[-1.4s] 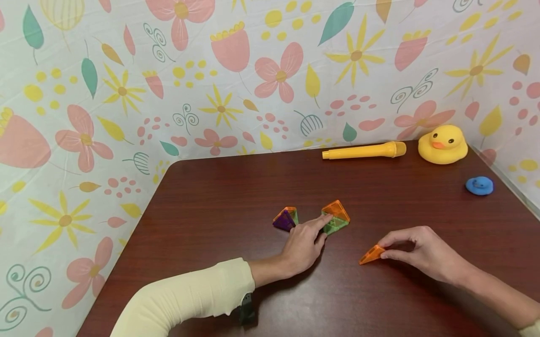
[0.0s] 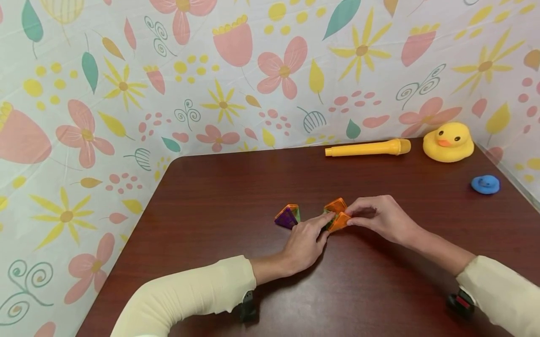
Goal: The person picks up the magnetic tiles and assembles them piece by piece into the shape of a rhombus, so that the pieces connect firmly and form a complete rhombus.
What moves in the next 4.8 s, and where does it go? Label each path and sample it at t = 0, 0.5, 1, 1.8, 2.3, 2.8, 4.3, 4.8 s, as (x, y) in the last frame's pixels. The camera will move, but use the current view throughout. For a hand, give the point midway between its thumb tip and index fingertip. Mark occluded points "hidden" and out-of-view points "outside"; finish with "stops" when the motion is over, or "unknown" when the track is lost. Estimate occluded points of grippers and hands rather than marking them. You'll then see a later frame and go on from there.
right hand: (356, 222) (354, 220) (353, 220) (354, 219) (360, 204) (359, 199) (356, 207) (357, 207)

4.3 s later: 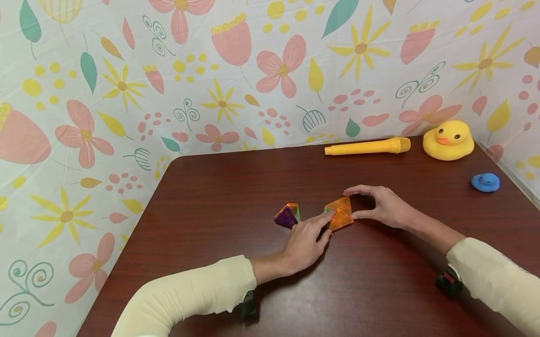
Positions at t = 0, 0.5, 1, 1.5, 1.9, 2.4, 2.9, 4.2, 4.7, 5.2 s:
left hand: (343, 221) (343, 222) (343, 221) (343, 222) (343, 221) (343, 222) (343, 222) (342, 223) (339, 227) (321, 209)
right hand: (356, 206) (357, 206) (357, 202) (357, 196) (354, 199) (353, 208) (351, 210) (347, 216) stops

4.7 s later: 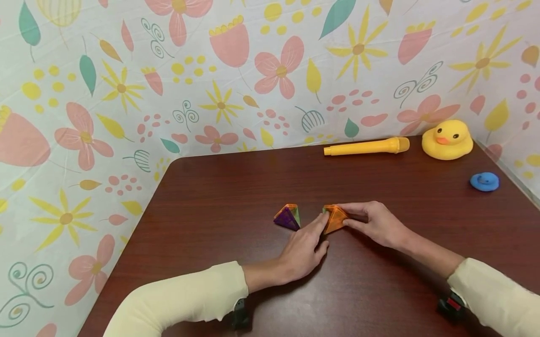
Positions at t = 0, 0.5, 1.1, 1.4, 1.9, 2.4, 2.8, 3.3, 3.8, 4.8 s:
green and orange magnetic tile assembly: (330, 213) (329, 215) (329, 216) (329, 215) (329, 215) (327, 215) (324, 216) stops
purple, orange and green magnetic tile pyramid: (288, 216) (288, 216) (288, 216) (289, 217) (289, 217) (294, 218) (299, 219) (305, 220) stops
left hand: (338, 227) (320, 210) (294, 208) (295, 212) (295, 216) (299, 218) (304, 218) (310, 219) stops

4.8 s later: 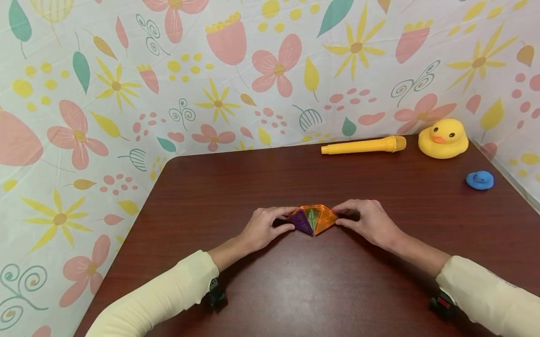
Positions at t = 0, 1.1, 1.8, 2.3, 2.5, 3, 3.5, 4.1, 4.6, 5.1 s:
right hand: (343, 217) (342, 216) (338, 214) (331, 215) (325, 216) (317, 217) (317, 217) (317, 217) (317, 217) (325, 211)

